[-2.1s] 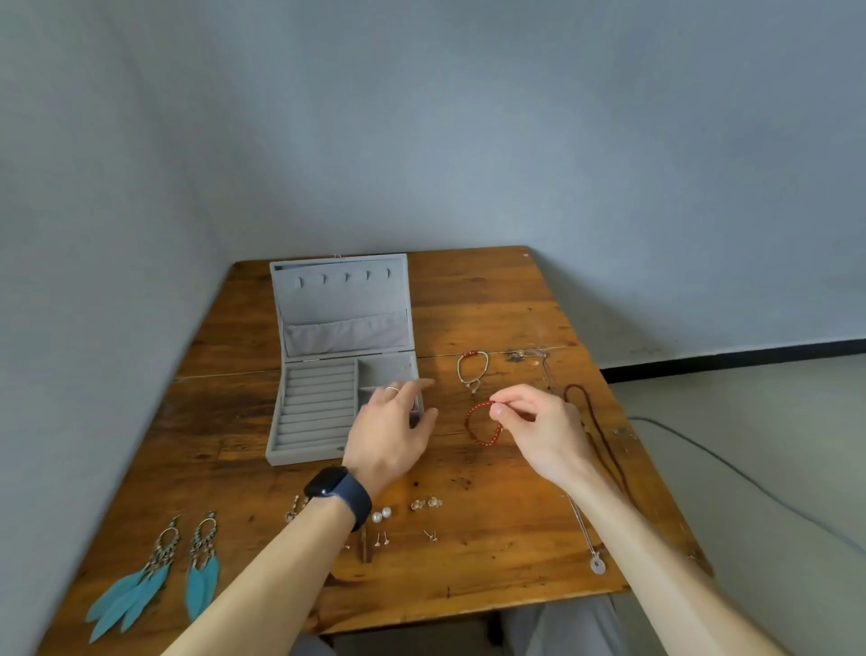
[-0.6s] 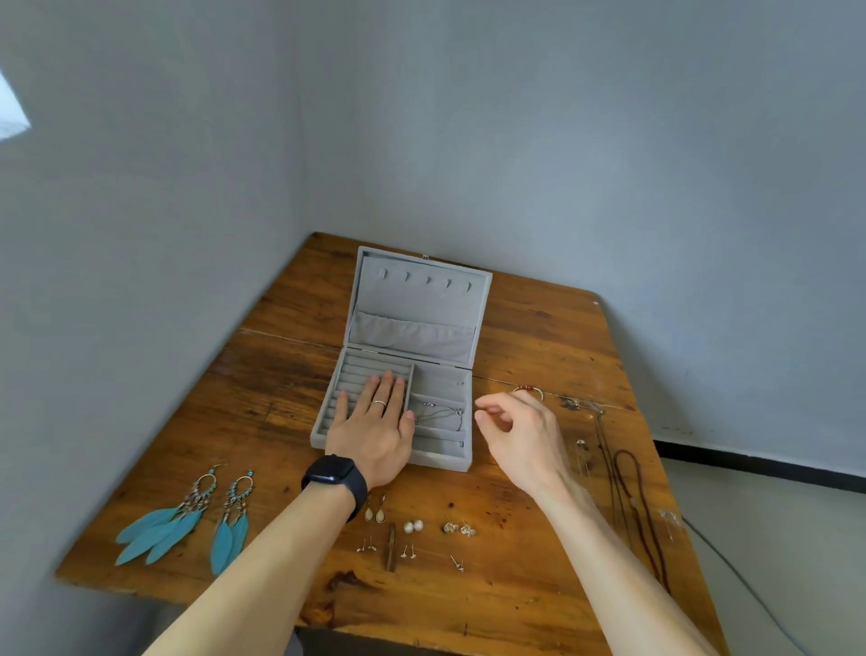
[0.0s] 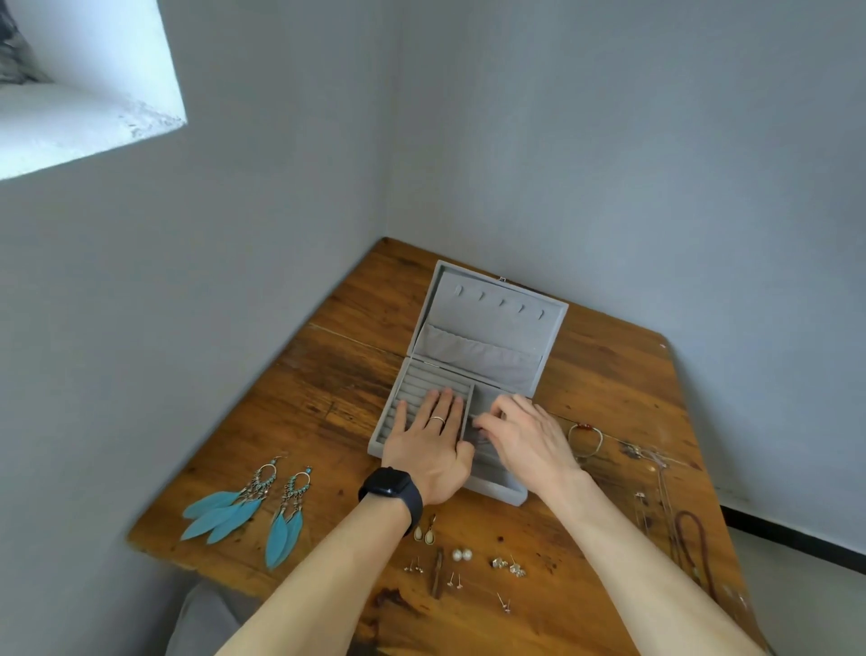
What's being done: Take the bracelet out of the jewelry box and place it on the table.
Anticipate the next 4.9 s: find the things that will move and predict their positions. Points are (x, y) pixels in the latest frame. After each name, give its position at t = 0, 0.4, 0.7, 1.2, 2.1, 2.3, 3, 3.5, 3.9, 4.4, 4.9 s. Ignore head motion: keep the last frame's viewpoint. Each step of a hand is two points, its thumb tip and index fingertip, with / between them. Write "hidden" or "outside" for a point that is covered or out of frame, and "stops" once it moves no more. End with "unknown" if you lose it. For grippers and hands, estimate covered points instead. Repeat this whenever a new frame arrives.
silver bangle bracelet: (492, 438) (488, 436) (508, 431) (549, 435) (635, 502) (625, 550) (587, 540) (597, 548) stops
thin chain bracelet: (499, 474) (499, 474) (499, 474) (499, 474) (531, 492) (532, 499) (548, 559) outside outside outside outside
left hand: (462, 434)/(457, 388) (464, 436)/(457, 389) (464, 436)/(456, 390) (479, 446)/(475, 391) (532, 466)/(528, 466) (528, 472)/(524, 469) (530, 510)/(527, 503) (582, 580)/(583, 579) (587, 629)/(580, 624) outside (583, 606)/(583, 605)
right hand: (495, 444)/(481, 427) (500, 428)/(492, 419) (530, 414)/(527, 416) (565, 416)/(564, 419) (675, 490)/(669, 490) (659, 536)/(650, 535) (617, 539)/(604, 532) (579, 618)/(580, 558) outside outside outside

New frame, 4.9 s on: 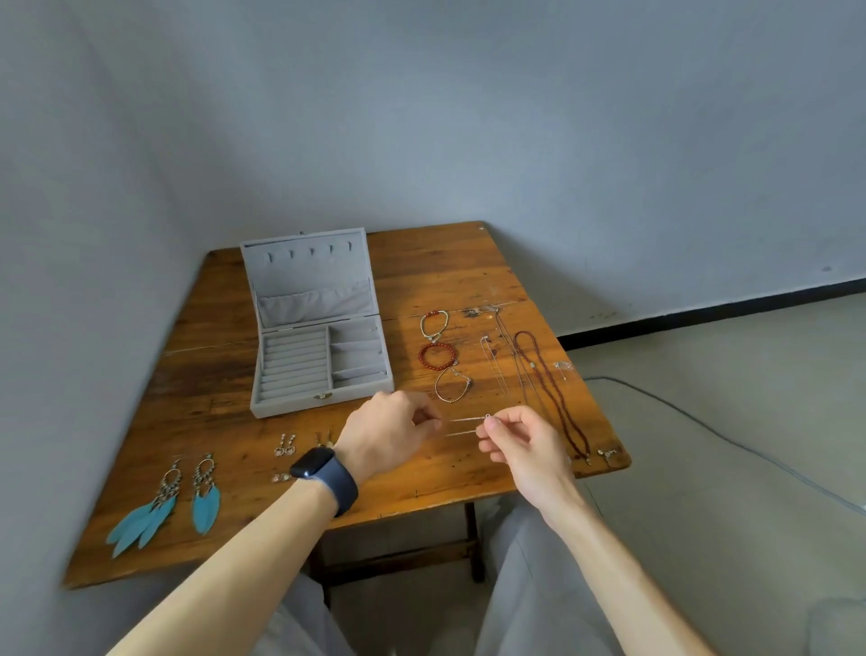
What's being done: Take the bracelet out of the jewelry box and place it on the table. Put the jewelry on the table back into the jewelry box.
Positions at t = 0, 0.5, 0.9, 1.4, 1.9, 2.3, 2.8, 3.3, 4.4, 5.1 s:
thin chain bracelet: (463, 426) (455, 417) (448, 410) (451, 419) (448, 418) (448, 418) hidden hidden hidden hidden
thin silver necklace: (583, 410) (583, 410) (583, 410) (583, 410) (583, 410) (583, 410) (591, 422) (553, 381) (320, 355) (341, 351)
left hand: (439, 418)/(441, 418) (434, 403)/(433, 408) (429, 406)/(425, 406) (429, 410)/(424, 407) (464, 408)/(463, 381) (513, 461)/(499, 410) (509, 464)/(500, 417) (568, 393)/(571, 367) (254, 345)/(273, 321) (278, 324)/(283, 336)
right hand: (488, 423)/(487, 424) (480, 407)/(481, 407) (482, 411)/(480, 404) (486, 415)/(479, 399) (521, 425)/(515, 407) (609, 480)/(605, 429) (622, 463)/(617, 457) (551, 350)/(544, 360) (384, 360)/(370, 346) (396, 381)/(391, 374)

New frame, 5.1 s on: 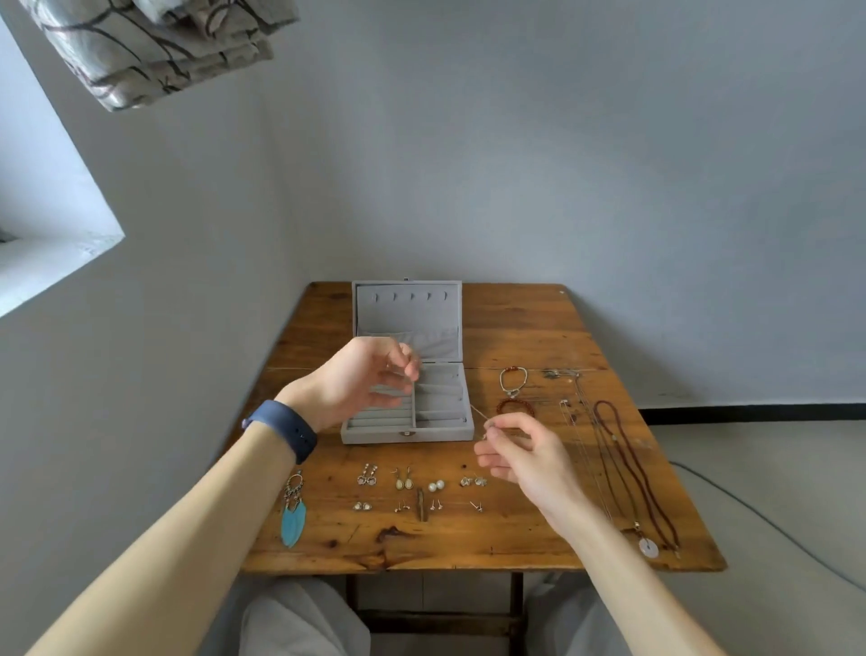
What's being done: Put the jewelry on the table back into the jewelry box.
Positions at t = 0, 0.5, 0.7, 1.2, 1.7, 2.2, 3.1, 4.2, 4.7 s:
thin silver necklace: (456, 396) (456, 388) (451, 369) (427, 326) (415, 299) (445, 299) (447, 308) stops
left hand: (404, 364)/(408, 375) (414, 363)/(404, 372) (412, 339)/(400, 333) (391, 257)/(398, 261) (416, 249)/(422, 253) (451, 274)/(455, 279) (443, 288)/(441, 289) (433, 303)/(442, 265) (505, 401)/(508, 349)
right hand: (490, 432)/(485, 424) (506, 401)/(505, 390) (489, 396)/(487, 385) (450, 316)/(460, 306) (443, 327)/(448, 313) (456, 303)/(473, 281) (456, 294)/(461, 299) (465, 324)/(464, 303) (547, 428)/(541, 402)

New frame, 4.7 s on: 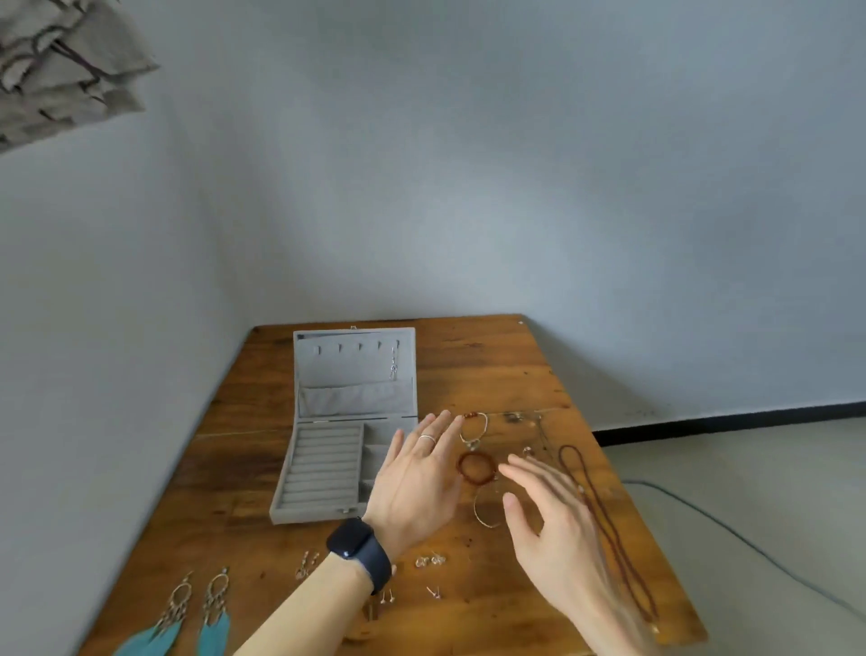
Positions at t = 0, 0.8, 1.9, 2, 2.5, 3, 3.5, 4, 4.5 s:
dark red cord necklace: (605, 525) (605, 525) (598, 499) (594, 490) (525, 418) (439, 472) (396, 487) (353, 462) (361, 439)
left hand: (460, 468)/(461, 408) (568, 641)/(552, 568) (561, 569)/(555, 525) (561, 536)/(558, 512) (523, 398)/(545, 402) (390, 404)/(405, 406) (344, 414)/(350, 430) (386, 448)/(389, 466) (274, 384)/(286, 403)
right hand: (507, 500)/(498, 469) outside/(660, 613) (653, 533)/(646, 536) (637, 506)/(628, 508) (564, 464)/(555, 459) (505, 581)/(502, 584) (471, 619)/(467, 600) (354, 505)/(374, 464) (409, 583)/(398, 602)

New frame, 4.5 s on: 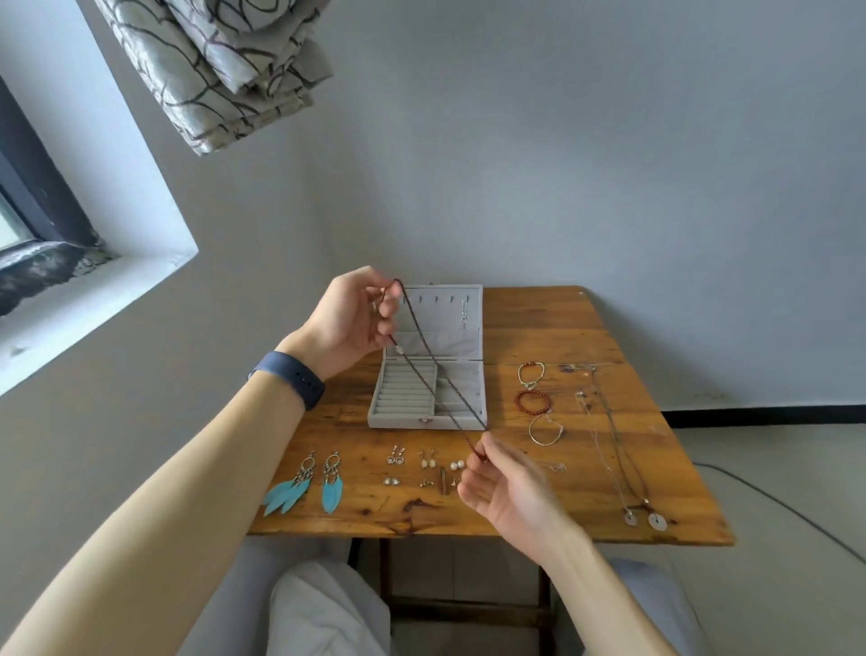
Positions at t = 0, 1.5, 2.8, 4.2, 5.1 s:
dark red cord necklace: (436, 372) (452, 288) (449, 312) stops
left hand: (391, 287)/(400, 298) (442, 236)/(445, 242) (442, 288)/(441, 291) (434, 293)/(439, 271) (523, 467)/(529, 431)
right hand: (477, 441)/(469, 452) (458, 310)/(455, 311) (461, 298)/(464, 300) (470, 308)/(463, 303) (580, 516)/(574, 492)

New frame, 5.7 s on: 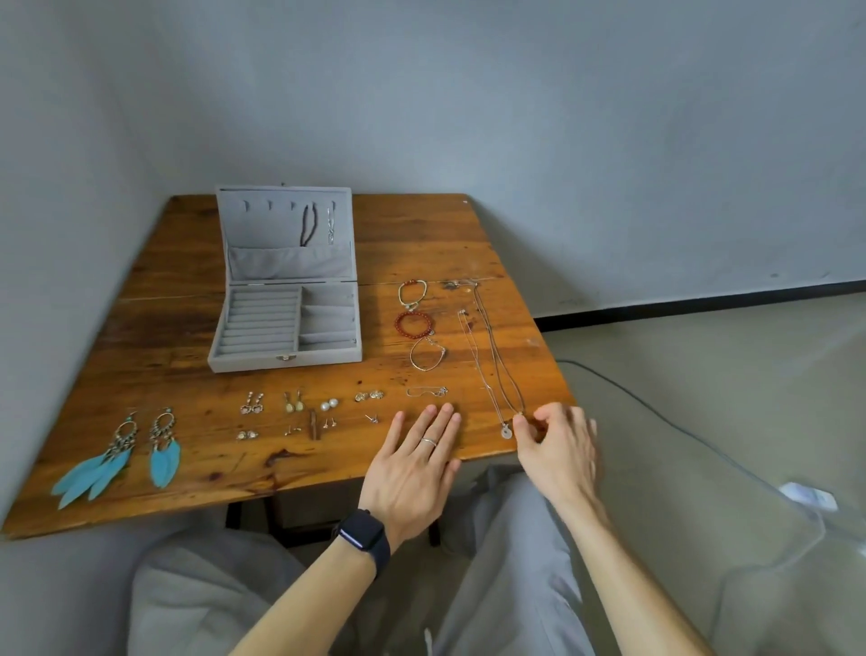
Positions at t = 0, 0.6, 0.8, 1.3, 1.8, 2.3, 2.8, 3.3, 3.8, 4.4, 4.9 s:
brown cord necklace with disc pendant: (498, 354) (498, 343) (498, 341) (506, 366) (459, 366) (349, 335) (323, 284) (309, 200) (310, 231) (321, 231) (304, 223)
left hand: (457, 460)/(452, 418) (457, 459)/(453, 412) (468, 440)/(462, 402) (531, 363)/(536, 376) (464, 266)/(465, 269) (243, 229)/(257, 254) (168, 141)/(182, 180) (199, 9)/(205, 47) (236, 59)/(236, 83) (272, 83)/(273, 100) (229, 79)/(234, 101)
right hand: (521, 418)/(536, 420) (531, 386)/(535, 393) (534, 372)/(538, 365) (540, 405)/(548, 399) (517, 422)/(515, 412) (414, 400)/(410, 392) (361, 322)/(359, 313) (289, 228)/(288, 223) (279, 240)/(283, 249) (274, 187)/(285, 187) (271, 192)/(276, 206)

